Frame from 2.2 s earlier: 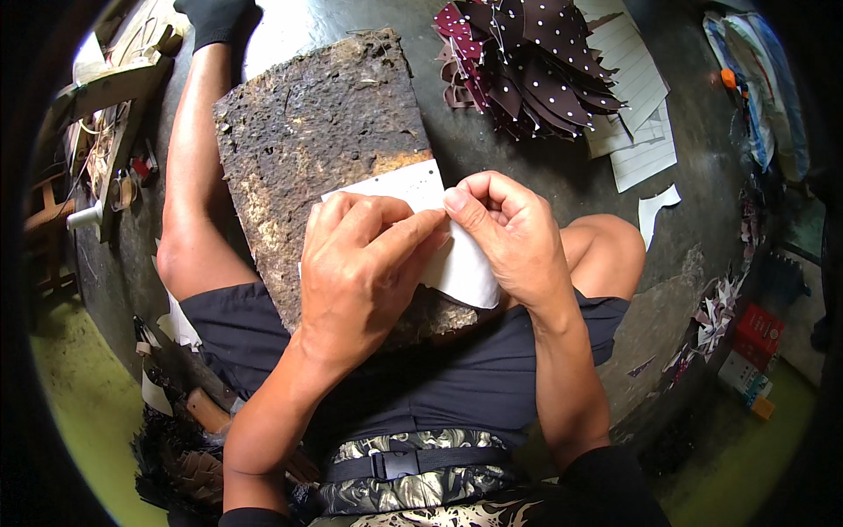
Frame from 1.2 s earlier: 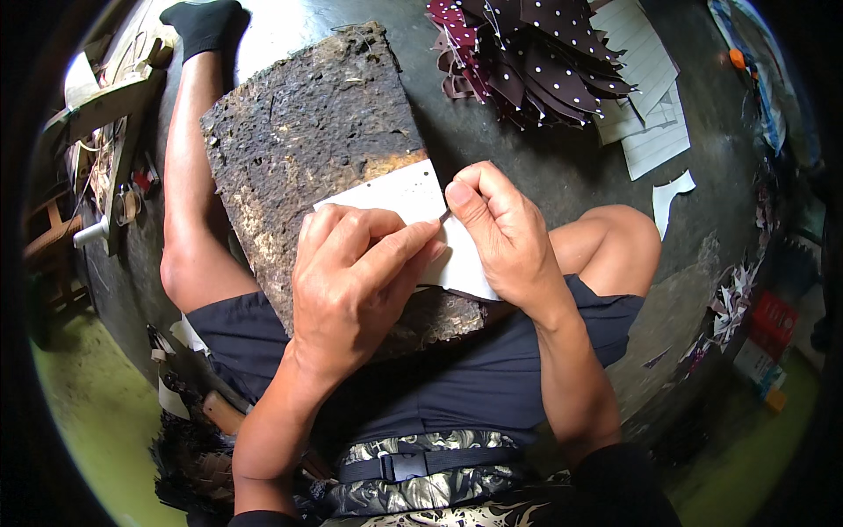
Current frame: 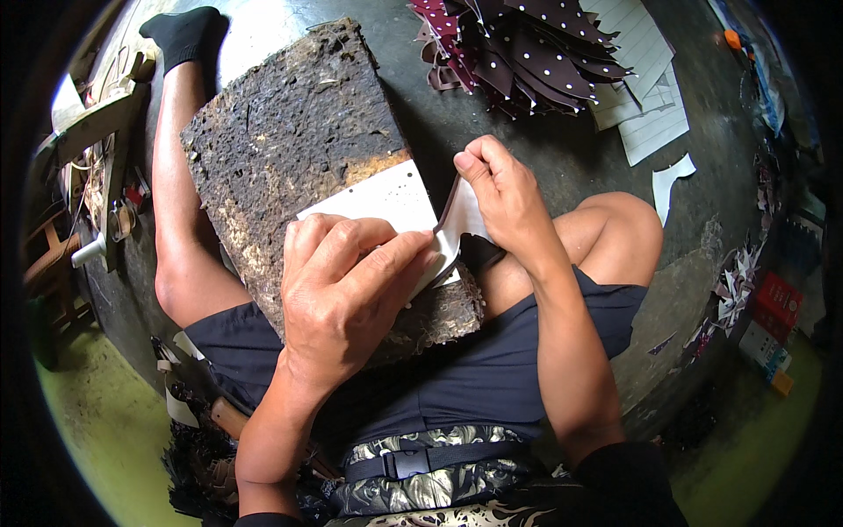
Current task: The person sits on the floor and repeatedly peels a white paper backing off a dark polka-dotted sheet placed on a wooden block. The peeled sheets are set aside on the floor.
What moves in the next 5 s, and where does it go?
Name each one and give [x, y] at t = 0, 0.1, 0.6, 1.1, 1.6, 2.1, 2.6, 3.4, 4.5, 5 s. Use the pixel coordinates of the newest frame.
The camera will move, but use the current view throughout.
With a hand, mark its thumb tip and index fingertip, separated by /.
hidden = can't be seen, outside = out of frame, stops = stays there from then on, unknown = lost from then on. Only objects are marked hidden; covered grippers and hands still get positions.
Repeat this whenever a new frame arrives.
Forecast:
white-backed brown polka-dot piece: [456, 224] [457, 224] [456, 226] [457, 224] [474, 208] [483, 237] [440, 345] [588, 43] hidden hidden
white-backed brown polka-dot piece: hidden hidden hidden hidden hidden hidden hidden hidden [189, 277] [320, 313]
left hand: [419, 262]/[419, 237] [419, 261]/[420, 237] [420, 256]/[420, 234] [415, 261]/[421, 235] [427, 248]/[436, 223] [492, 269]/[501, 206] [392, 312]/[456, 266] [307, 376]/[356, 314] [197, 288]/[194, 292] [284, 329]/[282, 304]
right hand: [460, 155]/[469, 163] [462, 151]/[472, 161] [465, 149]/[476, 158] [466, 150]/[478, 158] [502, 137]/[513, 146] [486, 355]/[493, 353] [510, 348]/[501, 316] [616, 48]/[599, 42] [555, 191]/[548, 180] [483, 241]/[473, 204]

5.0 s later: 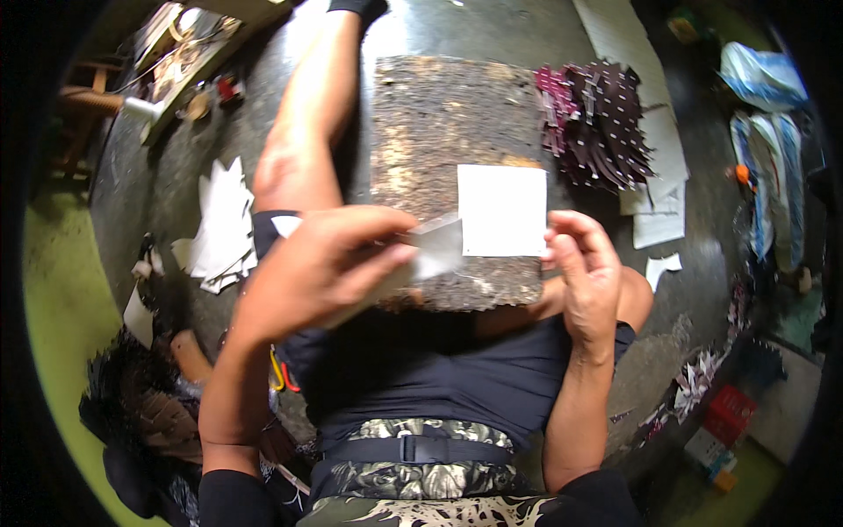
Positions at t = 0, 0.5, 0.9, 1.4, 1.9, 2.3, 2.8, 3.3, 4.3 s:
white-backed brown polka-dot piece: [428, 248] [391, 213] [400, 211] [400, 208] [399, 207] [401, 204] [405, 199] [523, 246] [540, 245]
left hand: [388, 248]/[389, 231] [522, 231]/[526, 211] [518, 237]/[530, 216] [512, 240]/[531, 215] [514, 240]/[530, 215] [512, 242]/[523, 219] [510, 242]/[521, 222] stops
right hand: [558, 240]/[554, 218] [534, 225]/[532, 219] [540, 215]/[532, 212] [536, 208]/[528, 213] [540, 203]/[526, 215] [536, 201]/[521, 216] [538, 199]/[523, 214] [535, 196]/[522, 213] [578, 213]/[576, 200]

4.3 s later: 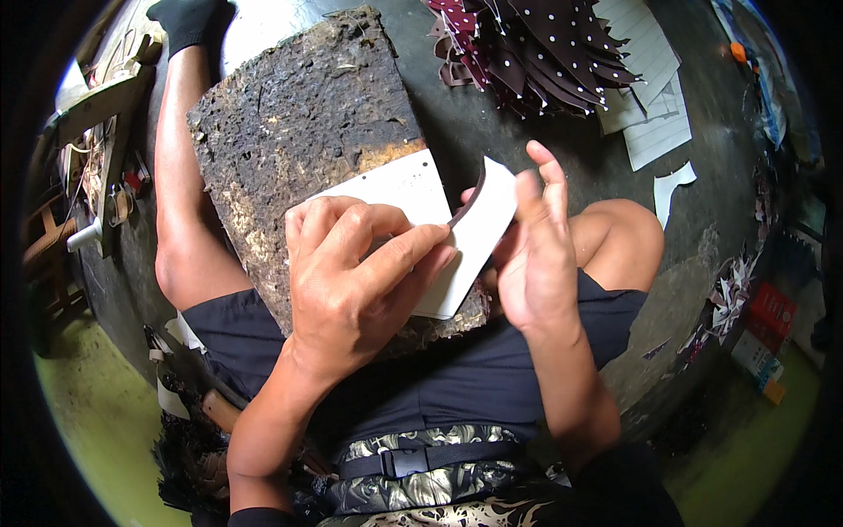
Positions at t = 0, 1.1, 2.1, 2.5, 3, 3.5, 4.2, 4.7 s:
white-backed brown polka-dot piece: [469, 248] [467, 266] [477, 255] [466, 275] [463, 273] [468, 268] [471, 267] [474, 266]
right hand: [523, 175]/[525, 146] [450, 210]/[471, 168] [489, 183]/[514, 153] [444, 215]/[450, 223] [450, 209]/[448, 223] [456, 205]/[450, 221] stops

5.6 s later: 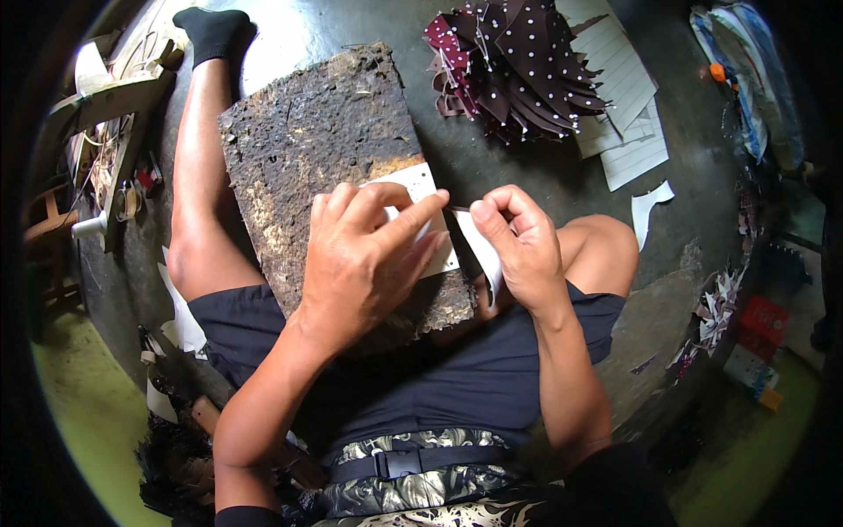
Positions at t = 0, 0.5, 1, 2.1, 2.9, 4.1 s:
white-backed brown polka-dot piece: [479, 250] [502, 300] [458, 278] [453, 269] [454, 254] [456, 232]
left hand: [431, 240]/[439, 206] [449, 324]/[450, 302] [430, 254]/[425, 229] [435, 247]/[433, 221] [425, 252]/[428, 228] [422, 260]/[428, 236]
right hand: [472, 205]/[473, 220] [571, 247]/[576, 223] [448, 228]/[445, 219] [448, 192]/[451, 205] [445, 188]/[449, 203] [458, 171]/[464, 182]

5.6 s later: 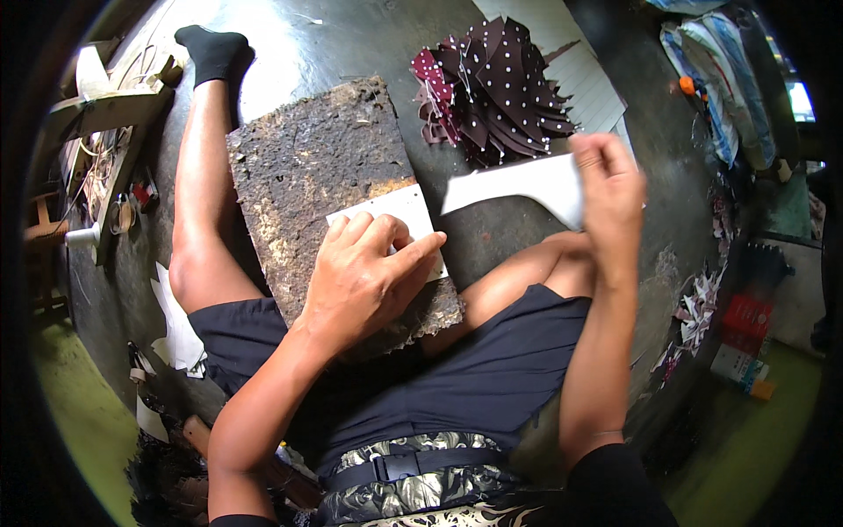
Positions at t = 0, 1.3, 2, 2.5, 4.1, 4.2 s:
white-backed brown polka-dot piece: hidden [192, 285] [250, 310] [291, 288] [295, 280] [295, 279]
left hand: [423, 264]/[440, 239] [201, 288]/[187, 291] [361, 306]/[352, 284] [416, 261]/[420, 238] [415, 271]/[416, 249] [415, 271]/[416, 249]
right hand: [578, 135]/[576, 147] [522, 219]/[524, 210] [430, 275]/[429, 245] [432, 237]/[428, 228] [436, 208]/[434, 228] [436, 208]/[434, 228]

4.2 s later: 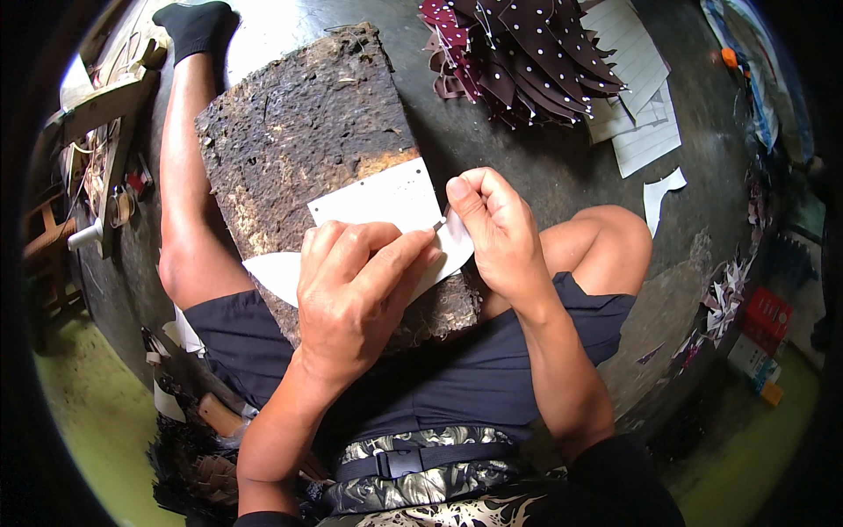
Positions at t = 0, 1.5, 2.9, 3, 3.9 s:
white-backed brown polka-dot piece: [283, 274] [449, 267] [453, 267] [452, 268] [458, 274]
right hand: [450, 180]/[449, 202] [528, 163]/[512, 153] [446, 209]/[490, 149] [446, 207]/[488, 147] [436, 222]/[459, 165]

